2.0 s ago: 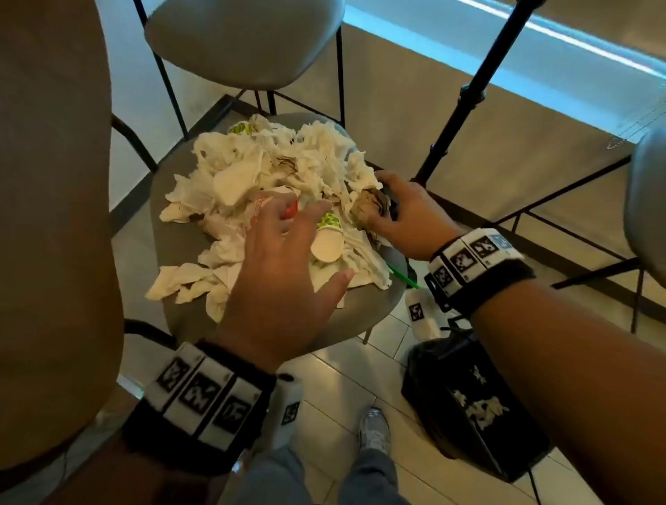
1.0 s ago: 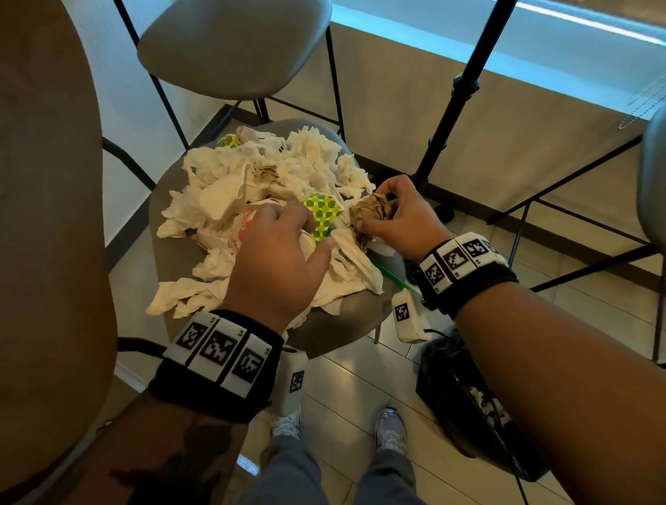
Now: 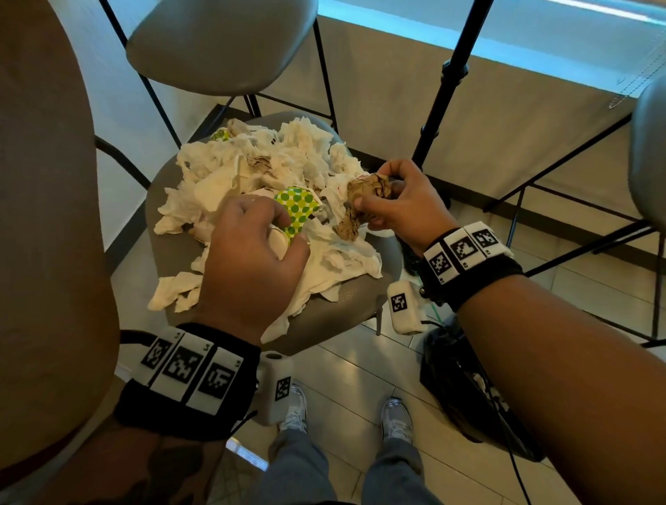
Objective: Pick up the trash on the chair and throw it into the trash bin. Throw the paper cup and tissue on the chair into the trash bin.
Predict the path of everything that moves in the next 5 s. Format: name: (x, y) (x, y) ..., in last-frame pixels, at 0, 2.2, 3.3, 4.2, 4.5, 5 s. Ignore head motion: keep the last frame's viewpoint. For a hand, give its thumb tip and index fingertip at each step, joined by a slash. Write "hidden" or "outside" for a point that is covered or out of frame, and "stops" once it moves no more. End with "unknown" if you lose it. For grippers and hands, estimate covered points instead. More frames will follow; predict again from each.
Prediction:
green dotted paper cup: (293, 211) (473, 383) stops
crumpled brown paper: (365, 196) (491, 379) hidden hidden hidden hidden
white tissue piece: hidden hidden hidden (268, 291) (268, 291) (284, 286)

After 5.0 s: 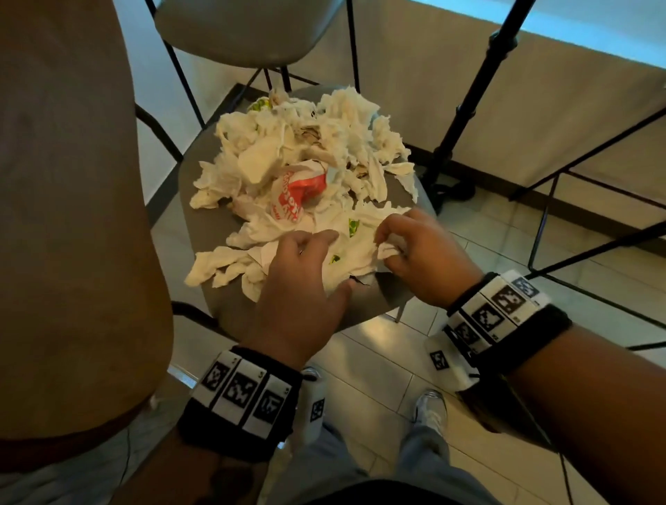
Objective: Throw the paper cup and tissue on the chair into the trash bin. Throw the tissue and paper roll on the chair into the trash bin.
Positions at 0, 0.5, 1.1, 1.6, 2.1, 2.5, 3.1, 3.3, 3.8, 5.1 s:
green dotted cup with tissue: (356, 228) (352, 229) (346, 231) (354, 215) (364, 210) (397, 185) outside outside (565, 381) hidden
white tissue piece: (328, 262) (322, 269) (318, 263) (319, 257) (326, 255) (326, 238) (565, 217) (643, 281) (531, 362) hidden
left hand: (353, 281)/(337, 232) (307, 267)/(310, 260) (294, 252)/(303, 247) (312, 258)/(302, 263) (314, 253)/(307, 259) (317, 246)/(312, 250) (561, 224)/(583, 229) (630, 288)/(642, 289) (535, 356)/(537, 353) (541, 340)/(534, 322)
right hand: (381, 251)/(374, 237) (390, 252)/(389, 210) (372, 229)/(362, 218) (383, 215)/(380, 208) (394, 207)/(391, 204) (427, 187)/(423, 182) outside outside (572, 403)/(569, 398) (525, 333)/(523, 328)

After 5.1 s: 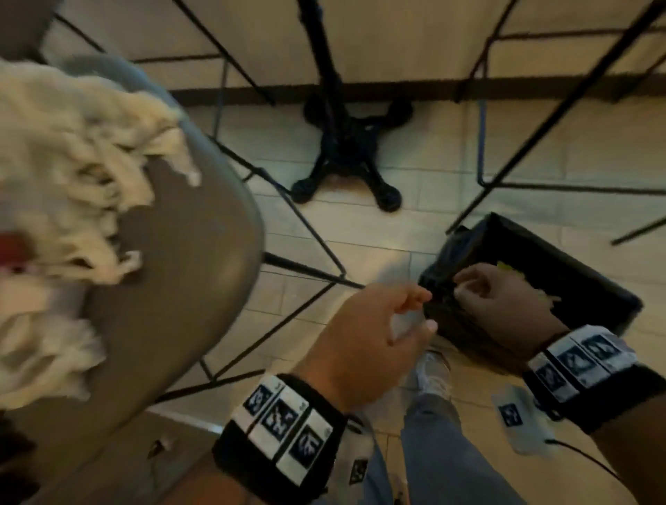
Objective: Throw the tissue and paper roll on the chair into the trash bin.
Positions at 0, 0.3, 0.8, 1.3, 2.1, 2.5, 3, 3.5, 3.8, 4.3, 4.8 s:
paper roll with tissue: (42, 333) (42, 333) (2, 344) (75, 306) (53, 319) (26, 324) outside outside outside (544, 228) (517, 284)
small crumpled tissue: hidden (164, 157) (164, 157) (176, 169) (185, 194) (154, 210) (132, 223) (144, 210) (273, 170) (625, 290) (548, 325)
left hand: (433, 320)/(429, 292) (142, 375)/(153, 342) outside (82, 337)/(19, 292) (42, 344)/(10, 310) (26, 349)/outside (3, 353)/outside outside (30, 291)/outside (532, 250)/(537, 210) (515, 293)/(510, 272)
right hand: (456, 290)/(454, 284) (220, 221)/(217, 209) (91, 301)/(75, 266) (148, 141)/(136, 133) (160, 184)/(176, 197) (64, 232)/(152, 193) (94, 250)/(108, 234) (106, 238)/(104, 238) (229, 197)/(244, 198) (603, 292)/(621, 305) (539, 315)/(543, 323)

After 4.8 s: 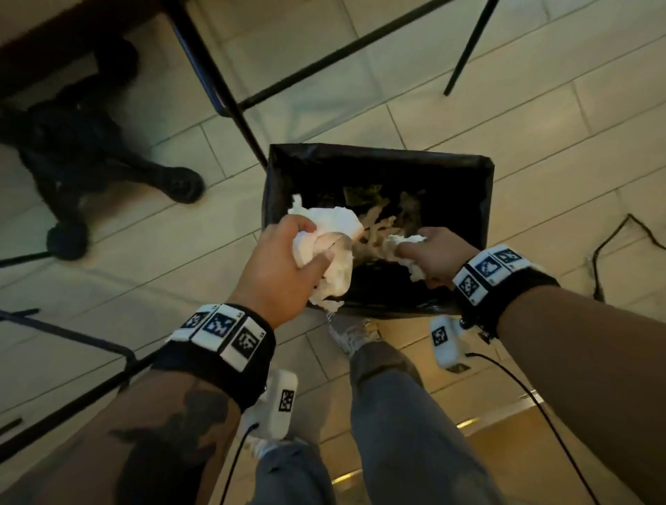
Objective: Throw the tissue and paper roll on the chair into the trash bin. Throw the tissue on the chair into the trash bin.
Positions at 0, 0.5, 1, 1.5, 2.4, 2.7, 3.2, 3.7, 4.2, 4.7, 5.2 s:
small crumpled tissue: (408, 250) (385, 250) hidden hidden hidden hidden hidden hidden hidden hidden hidden
left hand: (334, 255)/(317, 226) (328, 282)/(286, 219) unknown
right hand: (391, 247)/(402, 251) (390, 265)/(408, 230) (77, 370)/(104, 334) unknown

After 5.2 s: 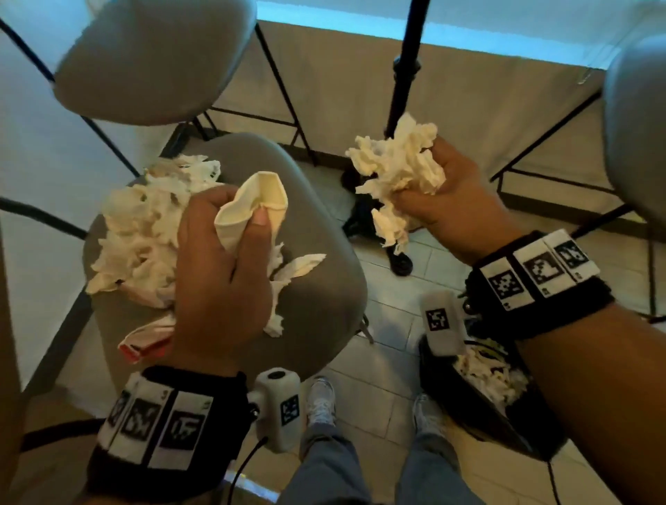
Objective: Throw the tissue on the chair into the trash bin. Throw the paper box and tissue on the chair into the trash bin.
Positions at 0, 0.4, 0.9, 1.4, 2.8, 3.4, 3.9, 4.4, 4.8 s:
crushed white paper cup: (252, 206) (522, 304) (515, 359) (501, 362) (501, 362) (501, 362) (501, 362) hidden hidden
large white tissue wad: (398, 167) (596, 335) (536, 387) (499, 383) hidden hidden hidden hidden hidden
red and white paper box: (146, 342) hidden hidden hidden (197, 330) (209, 314) (501, 295) (486, 343) (469, 345)
white tissue strip: (296, 271) hidden hidden hidden (298, 265) (397, 258) (605, 370) (539, 396) (504, 390)
left hand: (256, 211)/(247, 197) (531, 308)/(522, 306) (520, 358)/(503, 343) (484, 371)/(469, 343) (221, 359)/(166, 313) (251, 349)/(206, 288) (558, 323)/(576, 279) (517, 360)/(535, 338) (511, 372)/(500, 335)
right hand: (392, 197)/(395, 153) (578, 350)/(587, 323) (533, 390)/(536, 390) (507, 380)/(522, 384) (247, 320)/(233, 307) (376, 262)/(375, 258) (616, 348)/(616, 348) (548, 379)/(550, 387) (517, 373)/(511, 382)

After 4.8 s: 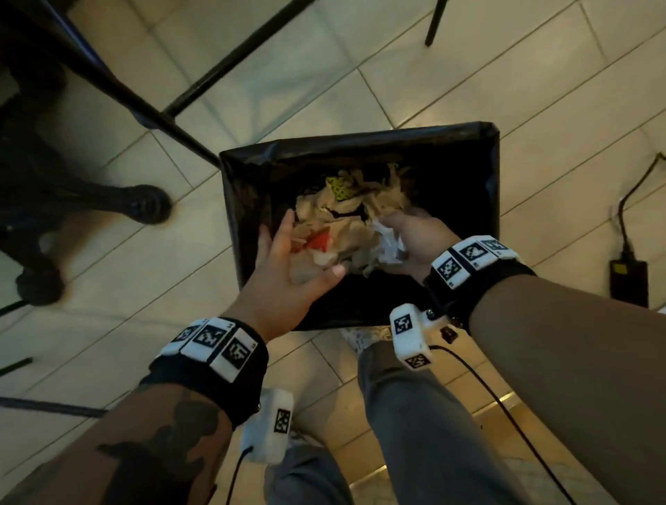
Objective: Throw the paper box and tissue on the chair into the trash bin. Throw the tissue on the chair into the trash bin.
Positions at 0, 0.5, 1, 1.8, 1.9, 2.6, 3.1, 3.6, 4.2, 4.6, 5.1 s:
left hand: (344, 270)/(293, 207) (150, 419)/(146, 343) unknown
right hand: (375, 220)/(386, 226) (389, 305)/(388, 300) unknown

